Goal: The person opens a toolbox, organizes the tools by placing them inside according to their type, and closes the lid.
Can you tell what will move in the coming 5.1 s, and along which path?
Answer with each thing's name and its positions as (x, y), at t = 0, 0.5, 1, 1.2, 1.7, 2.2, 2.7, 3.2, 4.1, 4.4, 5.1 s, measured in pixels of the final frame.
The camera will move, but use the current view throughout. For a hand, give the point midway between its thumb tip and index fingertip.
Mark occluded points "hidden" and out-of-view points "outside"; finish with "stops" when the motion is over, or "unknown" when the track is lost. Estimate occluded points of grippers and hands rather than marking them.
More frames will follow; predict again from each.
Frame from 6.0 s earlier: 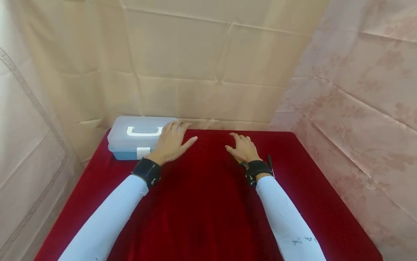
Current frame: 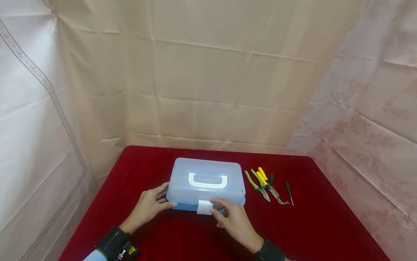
right hand: (211, 207) (212, 208) (212, 208) (211, 208) (211, 208) (209, 209) (209, 209) (208, 210) (209, 205) (210, 206) (204, 219)

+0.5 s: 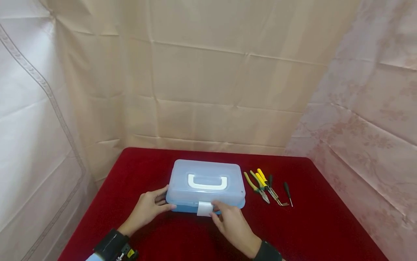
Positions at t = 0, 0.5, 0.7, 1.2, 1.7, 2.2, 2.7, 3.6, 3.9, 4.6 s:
right hand: (211, 210) (211, 210) (211, 210) (211, 210) (209, 211) (208, 211) (208, 212) (208, 207) (209, 208) (204, 220)

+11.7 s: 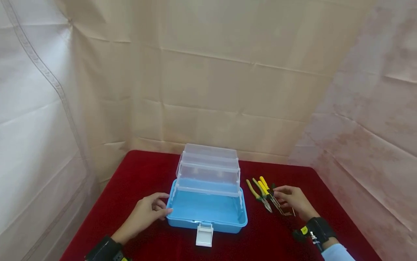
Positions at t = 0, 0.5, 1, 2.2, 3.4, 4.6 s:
small dark-handled screwdriver: (273, 191) (273, 191) (273, 191) (270, 188) (274, 200) (282, 191)

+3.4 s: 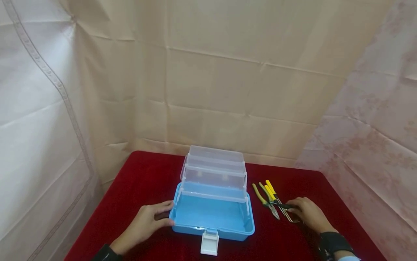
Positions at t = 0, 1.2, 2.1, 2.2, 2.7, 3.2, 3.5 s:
small dark-handled screwdriver: (282, 206) (291, 197) (284, 191) (283, 191) (279, 187) (277, 184) (276, 185)
right hand: (289, 209) (292, 201) (286, 195) (285, 195) (280, 192) stops

